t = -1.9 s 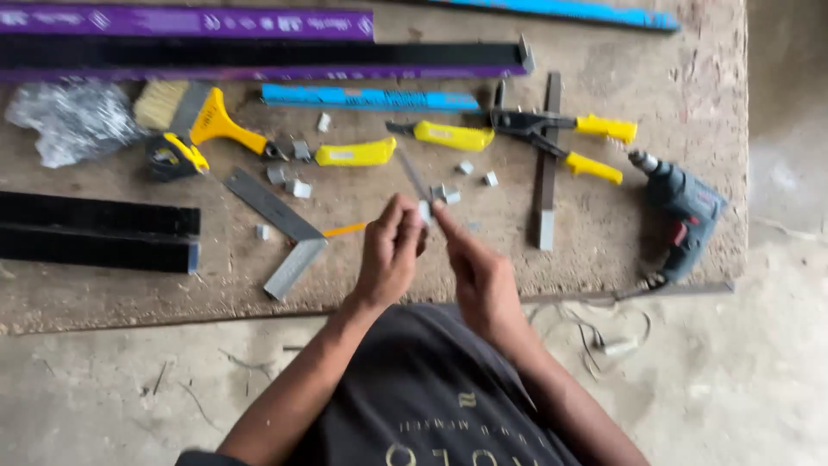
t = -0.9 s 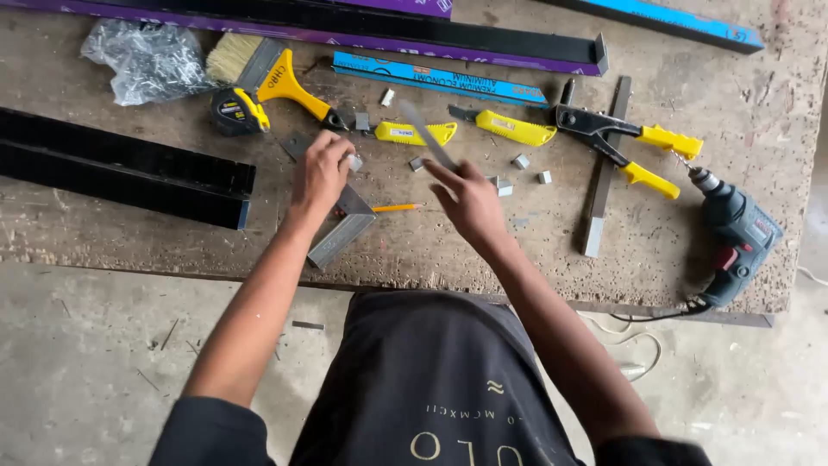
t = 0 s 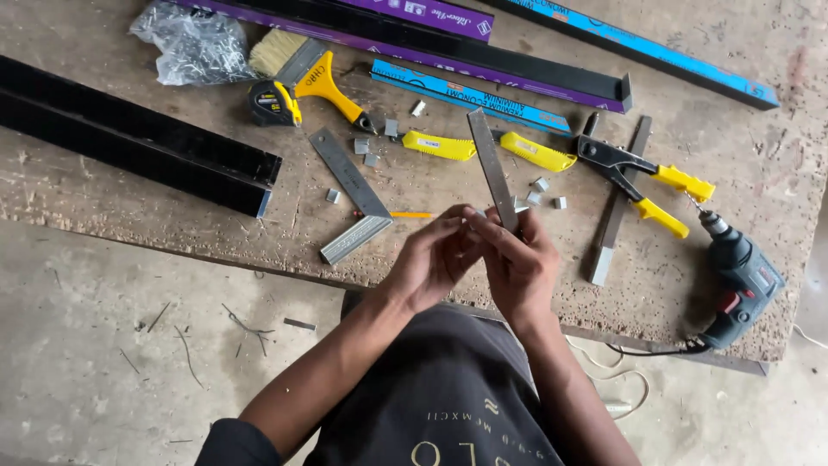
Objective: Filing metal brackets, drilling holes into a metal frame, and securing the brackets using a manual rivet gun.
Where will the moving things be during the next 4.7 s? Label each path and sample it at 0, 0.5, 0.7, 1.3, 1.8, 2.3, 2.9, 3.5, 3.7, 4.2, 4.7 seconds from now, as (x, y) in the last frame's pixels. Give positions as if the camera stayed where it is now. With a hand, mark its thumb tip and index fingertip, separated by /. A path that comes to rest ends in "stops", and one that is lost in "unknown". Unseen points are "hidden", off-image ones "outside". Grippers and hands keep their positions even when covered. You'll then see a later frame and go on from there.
flat metal hand file: (492, 168) (476, 210) (451, 178) (461, 165) (486, 188) (509, 195) (550, 195) (482, 164) (532, 222) (603, 304) (479, 187)
small aluminium angle bracket: (474, 217) (461, 181) (455, 166) hidden hidden hidden (520, 203) (467, 202) (546, 244) (585, 173) (585, 173)
longer aluminium angle bracket: (371, 159) (371, 159) (371, 159) (371, 159) (371, 159) (371, 159) (371, 159) (371, 159) (371, 159) (406, 175) (466, 203)
left hand: (464, 216)/(471, 207) (454, 197)/(471, 186) (427, 172)/(447, 155) (442, 174)/(453, 169) (469, 182)/(475, 179) (482, 189)/(491, 189) (491, 203)/(492, 196) (459, 214)/(453, 209) (534, 249)/(528, 239) (379, 164)/(384, 154) (468, 206)/(473, 201)
right hand: (473, 232)/(465, 214) (494, 297)/(494, 247) (477, 272)/(476, 217) (484, 262)/(481, 199) (502, 262)/(498, 206) (514, 280)/(515, 220) (567, 294)/(576, 241) (509, 282)/(510, 226) (567, 268)/(576, 223) (605, 346)/(607, 310) (517, 265)/(501, 223)

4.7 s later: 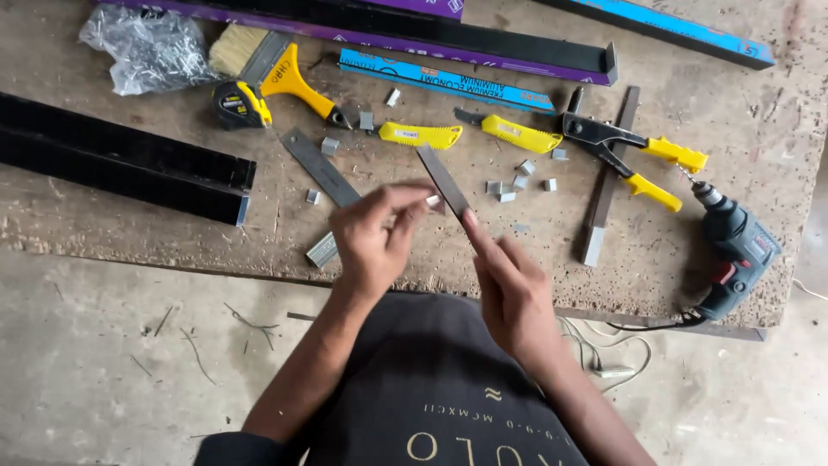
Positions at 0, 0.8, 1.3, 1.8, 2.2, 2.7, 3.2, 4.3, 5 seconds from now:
flat metal hand file: (444, 183) (514, 201) (478, 219) (497, 212) (474, 223) (466, 232) (514, 220) (498, 232) (606, 155)
longer aluminium angle bracket: (432, 201) (456, 218) (463, 236) (466, 241) (461, 246) (460, 247) (442, 262) hidden (517, 213)
left hand: (434, 203)/(438, 198) (444, 209)/(454, 204) (452, 227)/(454, 229) (459, 232)/(459, 236) (451, 240)/(447, 243) (455, 240)/(446, 248) (453, 247)/(449, 249) (479, 243)/(490, 221) (529, 229)/(539, 196)
right hand: (490, 259)/(469, 219) (527, 274)/(520, 232) (514, 286)/(498, 253) (544, 286)/(522, 253) (541, 288)/(519, 253) (533, 295)/(505, 264) (558, 283)/(541, 250) (532, 319)/(532, 275) (601, 269)/(616, 217)

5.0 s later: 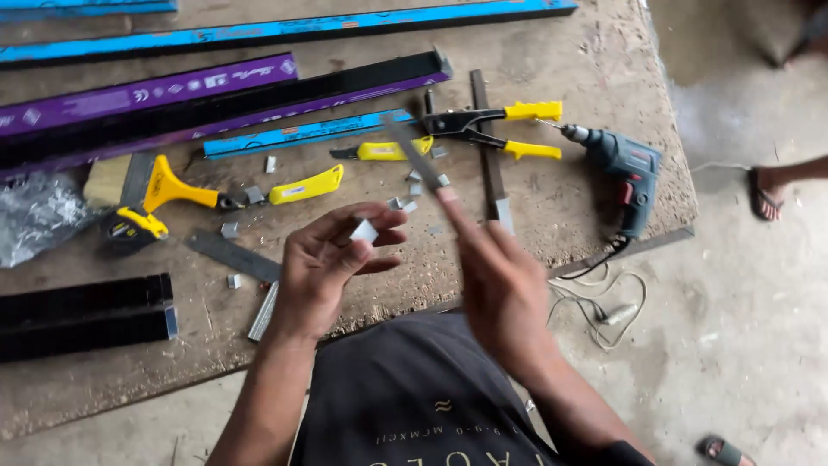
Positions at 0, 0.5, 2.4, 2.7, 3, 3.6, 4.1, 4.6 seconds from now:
flat metal hand file: (414, 155) (383, 220) hidden (497, 302) (457, 206) (449, 155) (404, 251) (340, 223)
longer aluminium angle bracket: (365, 233) (370, 244) hidden hidden (462, 226) (437, 255) (372, 206) (365, 232)
right hand: (463, 250)/(443, 203) (431, 305)/(422, 256) (474, 326)/(462, 256) (506, 358)/(473, 280) (484, 339)/(489, 270) (443, 267)/(444, 237) (438, 344)/(441, 283) (395, 320)/(385, 262)

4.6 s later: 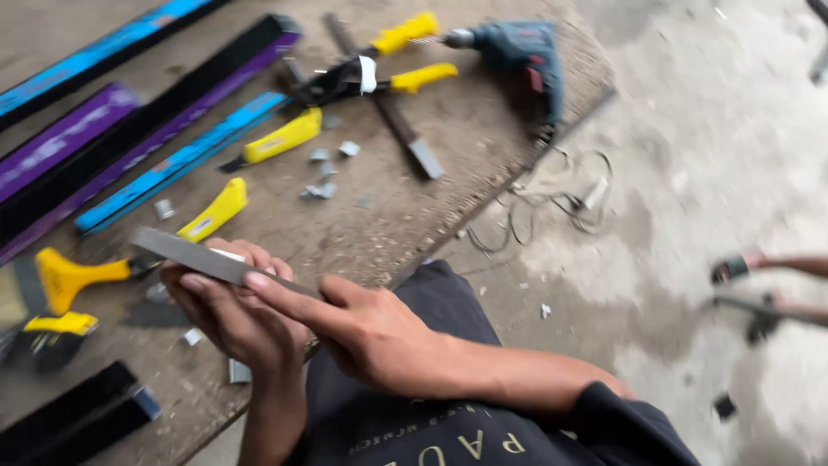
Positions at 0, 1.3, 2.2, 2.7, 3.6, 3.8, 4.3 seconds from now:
flat metal hand file: (201, 258) (222, 199) (142, 154) (203, 243) (294, 163) (323, 117) (348, 157)
longer aluminium angle bracket: (228, 256) (236, 181) (229, 274) (160, 273) (227, 294) (245, 373) hidden
black aluminium frame tube: (88, 434) (88, 434) (88, 434) (88, 434) (88, 434) (88, 434) (54, 457)
left hand: (205, 278)/(234, 272) (211, 192)/(225, 180) (200, 251)/(224, 275) (140, 295)/(183, 271) (205, 307)/(243, 321) (251, 373)/(251, 368) outside
right hand: (320, 323)/(270, 276) (311, 232)/(253, 204) (221, 255)/(221, 230) (280, 299)/(253, 254) (353, 191)/(308, 175) (369, 161)/(345, 135) (178, 411)/(123, 397)

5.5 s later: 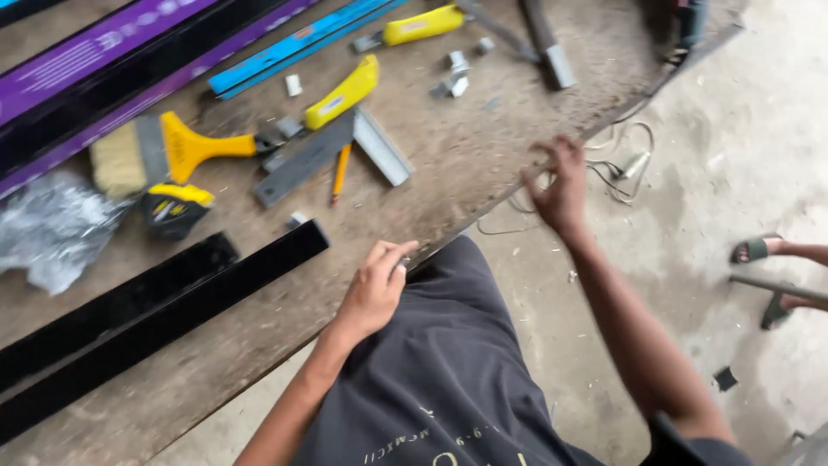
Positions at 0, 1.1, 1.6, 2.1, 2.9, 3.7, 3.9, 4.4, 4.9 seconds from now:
longer aluminium angle bracket: (406, 260) (488, 197) (463, 226) (460, 215) (458, 217) (455, 218) stops
blue-green corded power drill: (690, 23) outside (709, 159) (654, 231) (529, 245) (505, 245) (504, 248) (490, 252) (489, 261)
left hand: (400, 268)/(414, 241) (492, 201)/(488, 183) (468, 213)/(473, 215) (467, 219)/(447, 180) (467, 220)/(455, 194) (453, 221)/(450, 213) (447, 223)/(444, 215) (453, 216)/(444, 197) (448, 221)/(445, 202)
right hand: (527, 166)/(539, 142) (727, 6)/(707, 3) (721, 197)/(715, 174) (682, 298)/(672, 244) (597, 288)/(561, 219) (589, 287)/(545, 223) (589, 287)/(546, 224) (577, 288)/(534, 228) (576, 296)/(537, 234)

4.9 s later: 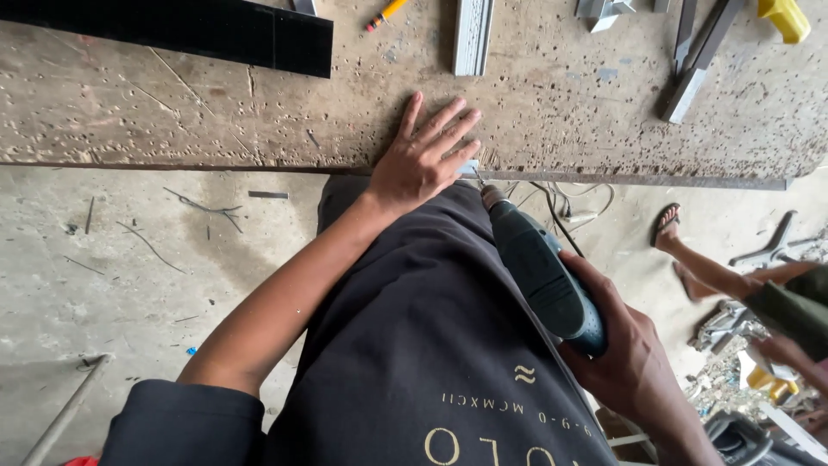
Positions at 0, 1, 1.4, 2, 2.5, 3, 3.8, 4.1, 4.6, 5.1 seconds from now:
longer aluminium angle bracket: (467, 167) (457, 166) (457, 162) (452, 164) (449, 153) (460, 167) (455, 161) stops
blue-green corded power drill: (543, 272) (538, 264) (549, 247) (537, 244) (535, 248) (558, 280) (512, 264) (509, 260) (487, 257) (497, 252)
left hand: (463, 163)/(482, 144) (458, 174)/(476, 112) (447, 164)/(469, 119) (448, 173)/(472, 115) (463, 147)/(457, 109) (465, 178)/(484, 116) (458, 164)/(478, 107) (457, 170)/(473, 116) (457, 175)/(473, 112) (443, 160)/(472, 106)
right hand: (553, 339)/(569, 260) (591, 341)/(553, 230) (600, 313)/(554, 218) (629, 286)/(542, 211) (579, 323)/(553, 227) (586, 364)/(581, 257) (540, 334)/(530, 239) (535, 335)/(527, 238) (537, 346)/(499, 225) (549, 325)/(510, 215)

